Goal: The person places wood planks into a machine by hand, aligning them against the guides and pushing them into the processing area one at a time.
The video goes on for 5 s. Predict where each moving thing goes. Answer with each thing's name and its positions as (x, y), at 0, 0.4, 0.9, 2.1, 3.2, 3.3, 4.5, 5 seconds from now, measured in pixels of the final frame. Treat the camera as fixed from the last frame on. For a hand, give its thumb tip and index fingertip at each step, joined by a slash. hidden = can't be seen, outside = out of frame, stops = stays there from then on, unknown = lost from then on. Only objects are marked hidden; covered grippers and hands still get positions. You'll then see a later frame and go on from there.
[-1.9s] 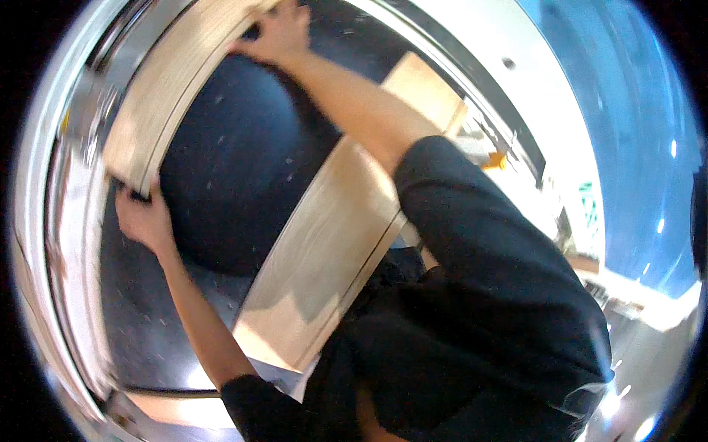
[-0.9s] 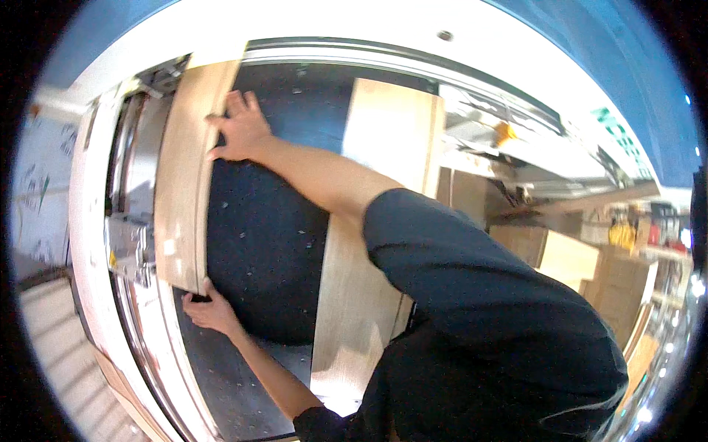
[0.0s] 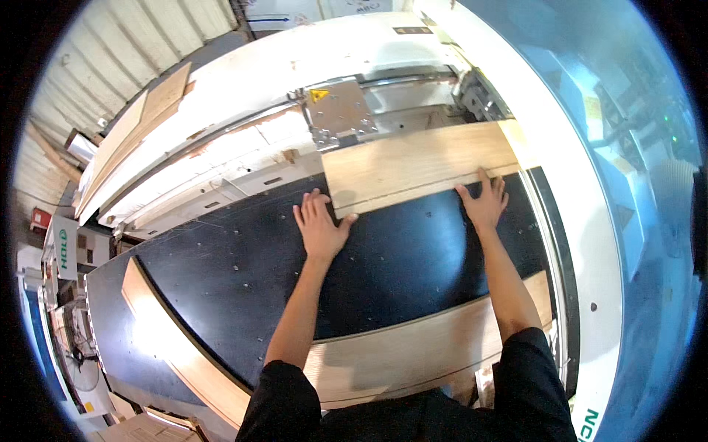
grooved light wood plank: (426, 164) (434, 156) (477, 145) stops
yellow air blow gun: (545, 372) (545, 372) (545, 372) (533, 357) (437, 378) (433, 376) (429, 376) (416, 389)
left hand: (354, 216)/(324, 201) (359, 207)/(331, 191) (369, 202)/(336, 183) (429, 401)/(431, 384) (396, 402)/(391, 392) (398, 403)/(393, 393) (393, 402)/(389, 398) (385, 408)/(387, 403)
right hand: (455, 186)/(482, 169) (461, 181)/(485, 162) (481, 277)/(493, 250) (529, 361)/(542, 353) (432, 392)/(438, 385) (431, 391)/(437, 384) (429, 394)/(438, 378) (415, 408)/(421, 390)

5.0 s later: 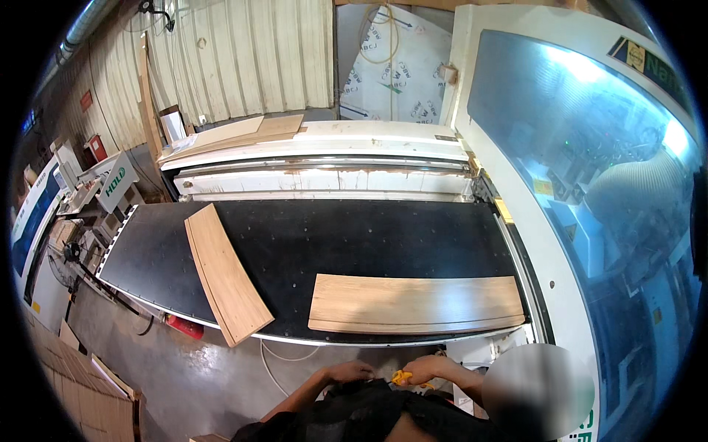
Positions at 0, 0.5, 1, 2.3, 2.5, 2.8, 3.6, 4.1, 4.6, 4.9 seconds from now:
yellow air blow gun: (402, 378) (400, 380) (388, 386) hidden hidden hidden hidden hidden hidden hidden
left hand: (371, 380)/(373, 381) (358, 396)/(364, 393) (364, 397)/(370, 392) (325, 389)/(328, 387) (316, 388)/(324, 380) (308, 384)/(314, 379) (310, 382)/(317, 378) (308, 383)/(317, 377) (303, 380)/(309, 377) (301, 379)/(307, 378)
right hand: (399, 385)/(407, 378) (399, 387)/(408, 379) (395, 390)/(401, 384) (346, 390)/(347, 391) (349, 390)/(346, 391) (338, 390)/(338, 387) (332, 384)/(333, 384) (327, 384)/(328, 384) (318, 384)/(319, 384) (318, 385)/(320, 385)

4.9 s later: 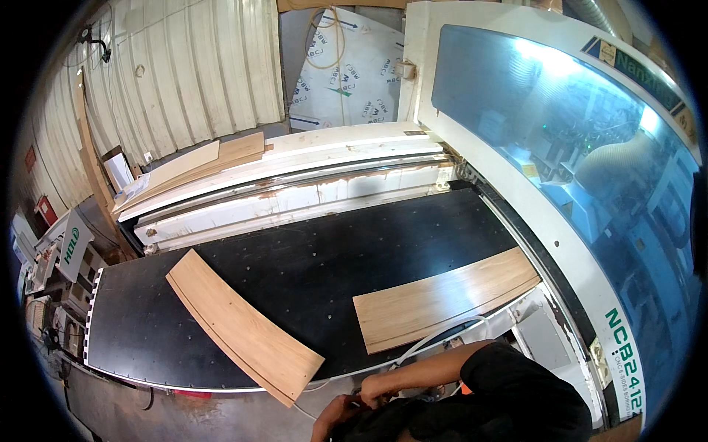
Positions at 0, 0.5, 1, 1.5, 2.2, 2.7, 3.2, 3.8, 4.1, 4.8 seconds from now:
yellow air blow gun: hidden hidden hidden hidden hidden hidden hidden hidden (405, 403) (542, 308)
left hand: (362, 408)/(365, 403) (357, 409)/(361, 403) (360, 406)/(365, 401) (361, 408)/(366, 403) (358, 404)/(362, 406) (357, 410)/(362, 404) (355, 410)/(360, 403) (365, 408)/(371, 400) (382, 409)/(382, 406) (428, 371)/(426, 367)
right hand: (378, 405)/(378, 405) (374, 408)/(376, 406) (378, 407)/(382, 402) (380, 412)/(383, 406) (374, 411)/(380, 405) (376, 409)/(380, 403) (374, 411)/(377, 407) (376, 411)/(379, 409) (418, 405)/(421, 402) (537, 313)/(536, 315)

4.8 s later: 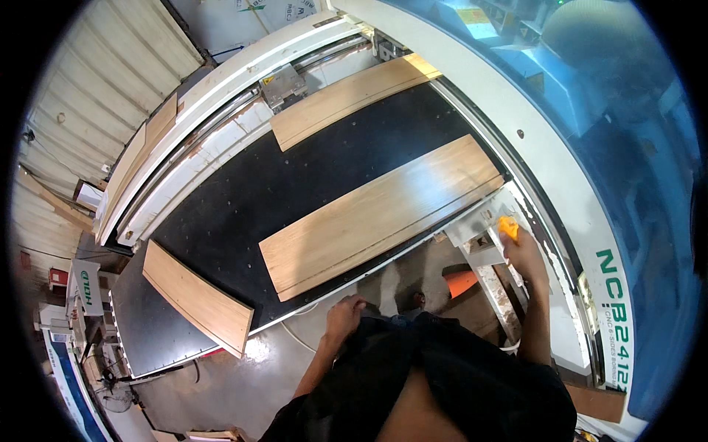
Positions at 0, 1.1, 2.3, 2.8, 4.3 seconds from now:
grooved light wood plank: (354, 97) (353, 103) (302, 175) (285, 207) (188, 291)
yellow air blow gun: (508, 228) (519, 205) hidden hidden hidden
left hand: (366, 304)/(365, 299) (366, 126)/(360, 110) (246, 223)/(234, 218) (217, 253)/(211, 256) (198, 287)/(187, 292)
right hand: (498, 236)/(501, 235) (508, 208)/(513, 210) (417, 134)/(426, 120) (401, 135)/(405, 143) (313, 281)/(311, 280)

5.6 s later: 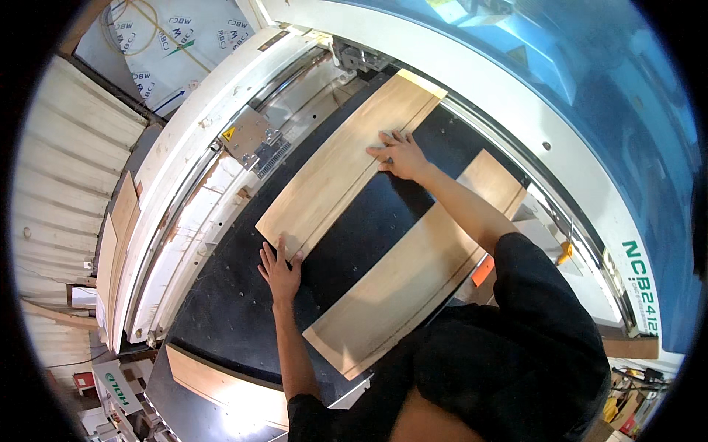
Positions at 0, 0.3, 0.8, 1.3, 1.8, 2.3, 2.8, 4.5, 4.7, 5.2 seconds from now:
grooved light wood plank: (345, 164) (333, 145) (340, 134) (340, 130) (338, 133) (335, 130) (336, 134) (339, 129) stops
left hand: (300, 254)/(281, 238) (301, 227)/(277, 211) (306, 204)/(288, 191) (307, 198)/(272, 190) (309, 198)/(274, 193) (307, 198)/(273, 195) (296, 206)/(269, 203) (302, 204)/(273, 203) stops
right hand: (382, 170)/(369, 151) (371, 143)/(360, 124) (382, 125)/(373, 105) (375, 132)/(389, 101) (372, 134)/(387, 101) (369, 131)/(385, 100) (360, 137)/(378, 104) stops

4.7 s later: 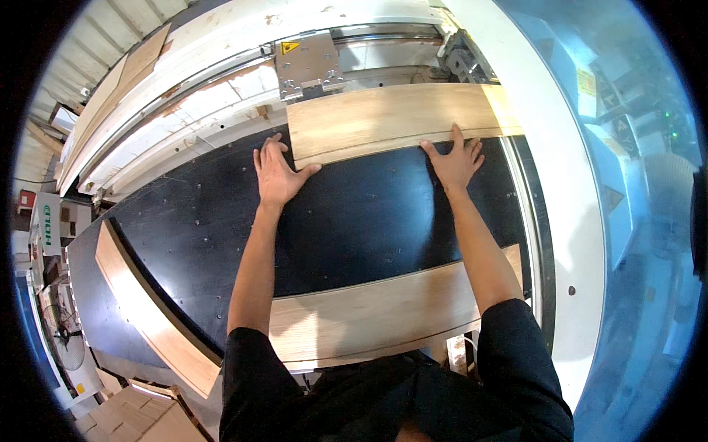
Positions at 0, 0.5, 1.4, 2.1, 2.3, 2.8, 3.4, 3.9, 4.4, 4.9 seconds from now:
grooved light wood plank: (404, 118) (402, 116) (511, 168) stops
yellow air blow gun: hidden hidden (506, 359) (507, 354) (508, 352) (448, 358) (461, 368) (395, 379) (340, 386) (361, 368)
left hand: (316, 168)/(284, 147) (317, 164)/(286, 144) (317, 174)/(299, 146) (369, 222)/(358, 197) (413, 259)/(407, 230) (417, 263)/(412, 240) (412, 285)/(410, 262) (390, 386)/(387, 359) (349, 398)/(346, 379) (363, 380)/(362, 363)
right hand: (421, 143)/(458, 126) (422, 139)/(458, 122) (496, 374)/(509, 373) (505, 350)/(508, 344) (505, 347)/(498, 344) (446, 362)/(442, 359) (451, 373)/(448, 371) (379, 391)/(386, 380) (317, 430)/(305, 391) (295, 426)/(304, 417)

